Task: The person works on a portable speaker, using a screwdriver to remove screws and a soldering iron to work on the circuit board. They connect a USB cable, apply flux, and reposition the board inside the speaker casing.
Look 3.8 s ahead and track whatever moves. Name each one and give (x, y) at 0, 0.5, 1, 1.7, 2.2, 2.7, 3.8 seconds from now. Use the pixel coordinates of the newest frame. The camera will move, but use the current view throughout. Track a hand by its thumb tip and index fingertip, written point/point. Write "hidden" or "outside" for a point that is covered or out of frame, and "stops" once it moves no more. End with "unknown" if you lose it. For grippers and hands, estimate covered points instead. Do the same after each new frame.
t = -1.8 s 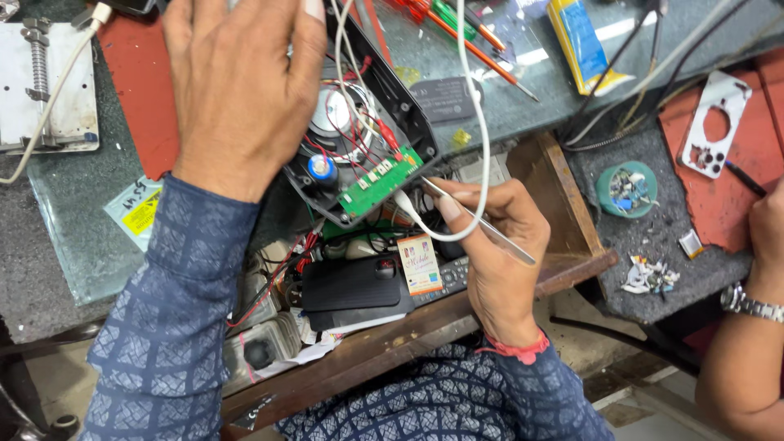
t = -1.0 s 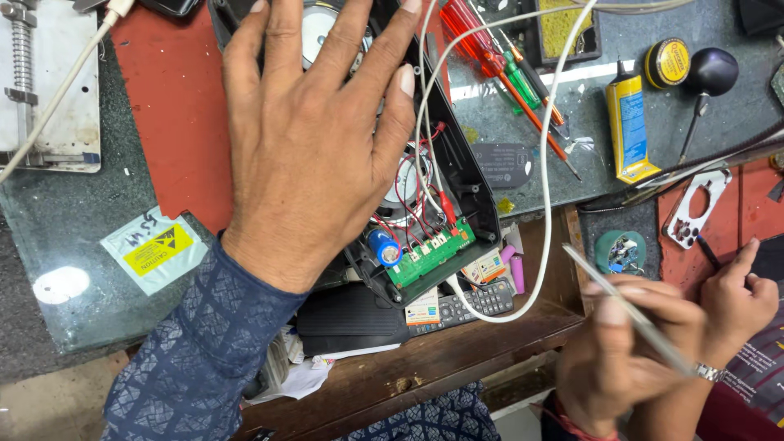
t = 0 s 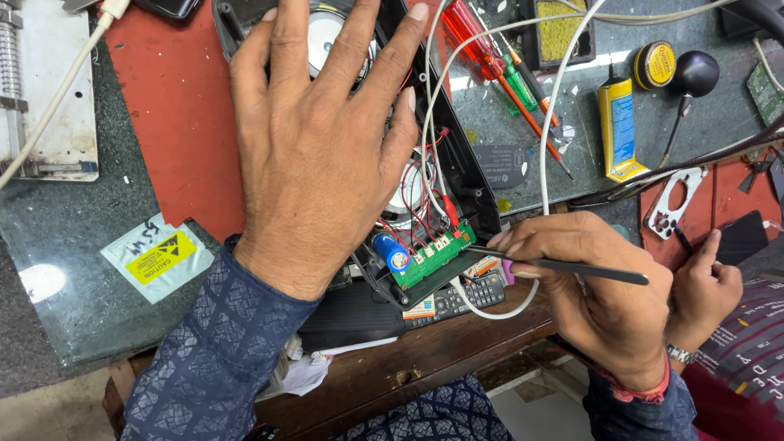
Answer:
open black speaker casing: (402, 153) (370, 26) outside outside outside outside outside
metal tweezers: (560, 265) (541, 162) (515, 85) (496, 45) (497, 29) (494, 12) (501, 3)
left hand: (404, 94)/outside outside outside outside outside outside outside
right hand: (528, 252)/(522, 244) (509, 158)/(501, 141) (488, 90)/(472, 60) (477, 45)/(451, 9) (477, 31)/outside (476, 17)/outside (505, 14)/outside

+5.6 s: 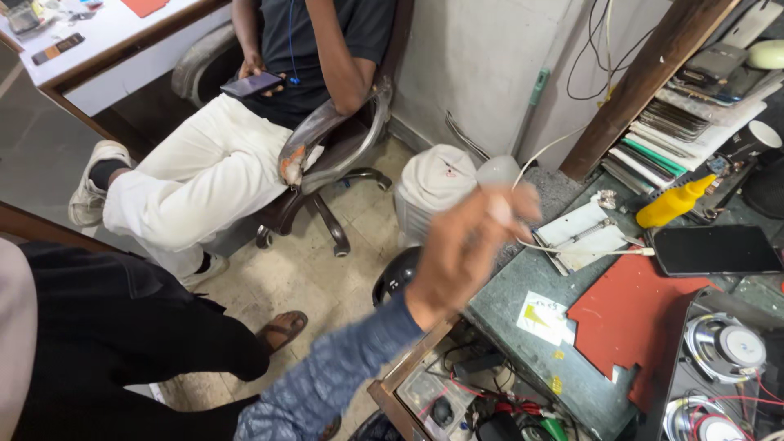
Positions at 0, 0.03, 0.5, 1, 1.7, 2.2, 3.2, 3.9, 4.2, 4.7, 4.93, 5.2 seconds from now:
open black speaker casing: (723, 374) (723, 374) (723, 374) (723, 374) outside outside hidden hidden outside hidden hidden hidden
left hand: (492, 215)/(520, 200) (511, 237)/(531, 227) outside/(636, 434) outside/(638, 436) outside/(656, 405) outside outside outside outside outside outside outside

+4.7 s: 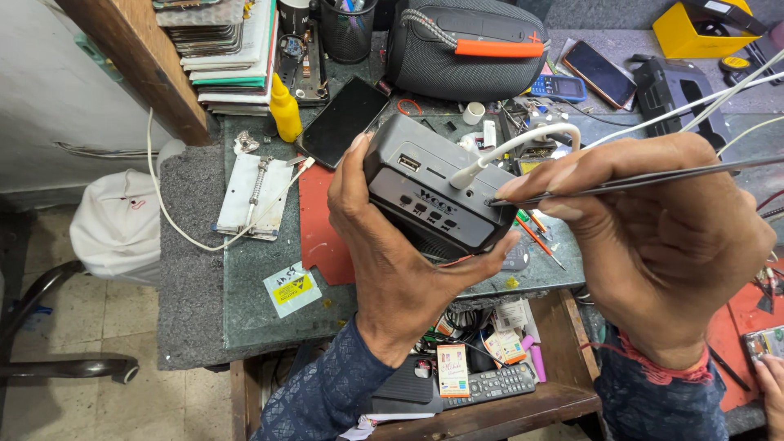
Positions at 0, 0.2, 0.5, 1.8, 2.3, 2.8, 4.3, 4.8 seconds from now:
open black speaker casing: (439, 190) (445, 190) (446, 188) (436, 158) (399, 242) (392, 284) (397, 272) (392, 302)
metal tweezers: (643, 180) (649, 192) (651, 212) hidden hidden (415, 306) hidden hidden
left hand: (515, 241)/(363, 146) (520, 240)/(369, 145) (523, 237)/(372, 144) (493, 224)/(333, 123) (350, 224)/(390, 236) (332, 263)/(374, 260) (338, 276)/(374, 249) (370, 342)/(359, 300)
right hand: (561, 184)/(587, 162) (569, 185)/(594, 168) (574, 186)/(599, 179) unknown

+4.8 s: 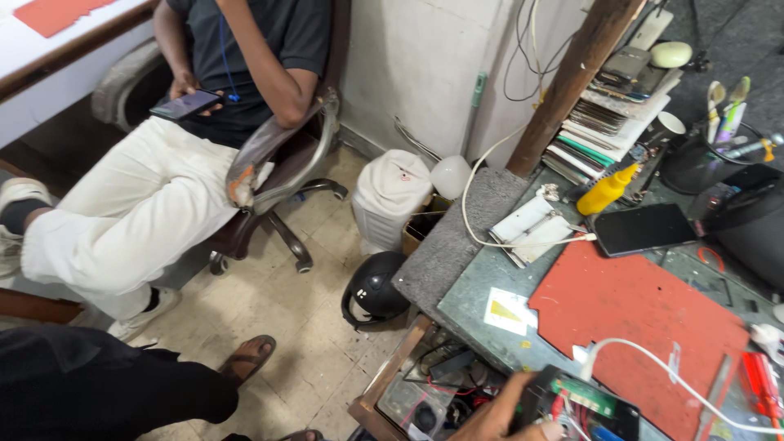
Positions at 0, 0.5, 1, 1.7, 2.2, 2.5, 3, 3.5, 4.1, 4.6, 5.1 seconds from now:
open black speaker casing: (576, 410) (597, 436) outside outside outside outside (579, 436) outside (577, 438) (576, 438) outside
metal tweezers: hidden (610, 436) outside outside outside outside outside outside stops
left hand: (546, 421)/(545, 379) (561, 414)/(549, 365) (547, 401)/(553, 365) (532, 415)/(540, 380) (529, 413)/(538, 381) (528, 412)/(536, 379) (536, 414)/(547, 364) (534, 415)/(543, 368) (532, 409)/(542, 367) stops
right hand: (670, 419)/(648, 365) (633, 439)/(609, 381) outside (574, 430)/(587, 403) (565, 421)/(580, 397) (561, 418)/(574, 397) (558, 417)/(571, 396) (554, 417)/(567, 398) stops

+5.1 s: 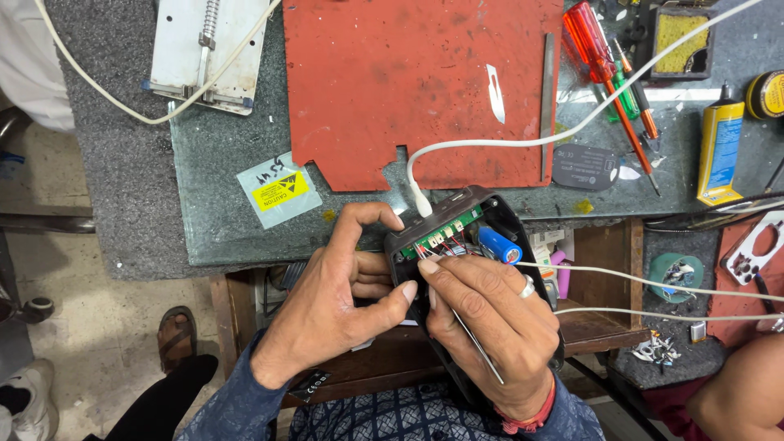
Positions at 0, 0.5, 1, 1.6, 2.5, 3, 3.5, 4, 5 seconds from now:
open black speaker casing: (466, 282) (468, 286) (466, 286) (467, 283) (471, 302) (440, 205) (441, 202) (466, 197) (504, 205)
metal tweezers: (468, 328) (471, 343) (465, 350) (460, 344) outside outside outside (714, 193) (657, 82)
green-handled screwdriver: (625, 96) (625, 96) (625, 96) (625, 96) (625, 96) (625, 96) (625, 96) (625, 96) (698, 134)
left hand: (409, 288)/(393, 223) (408, 290)/(393, 223) (410, 291)/(391, 226) (407, 289)/(393, 224) (414, 279)/(408, 212) (393, 96)/(402, 23) (359, 97)/(372, 63) (347, 151)/(360, 107) (364, 202)/(369, 145)
right hand: (431, 286)/(430, 263) (429, 287)/(432, 268) (431, 285)/(432, 269) (429, 284)/(429, 266) (555, 327)/(564, 303) (724, 424)/(725, 375) (736, 385)/(742, 372) (618, 185)/(627, 158) (714, 150)/(733, 148)

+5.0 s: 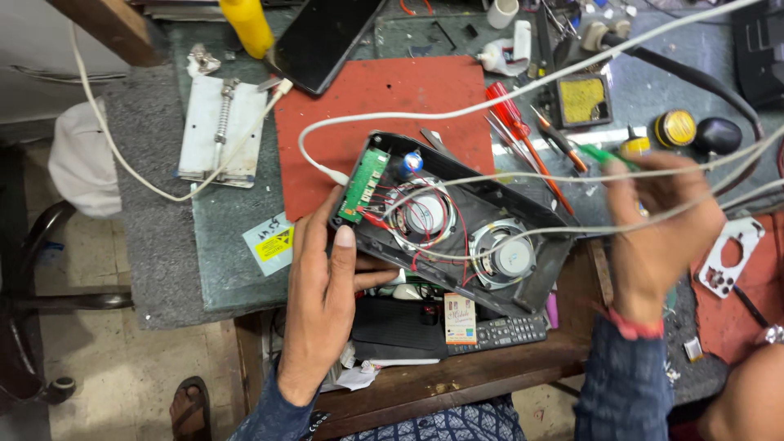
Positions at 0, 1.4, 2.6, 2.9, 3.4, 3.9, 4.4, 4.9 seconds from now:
open black speaker casing: (453, 223) (468, 195) (467, 188) (467, 188) (477, 192) stops
green-handled screwdriver: (603, 154) (421, 94) (404, 91) (398, 92) (488, 54) (392, 9) stops
red-handled screwdriver: (522, 132) (522, 132) (522, 132) (522, 132) (522, 132) (522, 132) (502, 96) (580, 69)
left hand: (341, 229)/(346, 189) (378, 164)/(377, 124) (382, 158)/(373, 100) (379, 157)/(368, 102) (382, 160)/(386, 127) (369, 158)/(375, 138) (355, 160)/(368, 133) (354, 166)/(374, 136)
right hand: (617, 165)/(633, 162) (420, 106)/(406, 47) (404, 99)/(382, 44) (421, 98)/(372, 43) (488, 73)/(490, 50) (521, 29)/(530, 19) (505, 106)/(506, 82) (581, 85)/(593, 13)

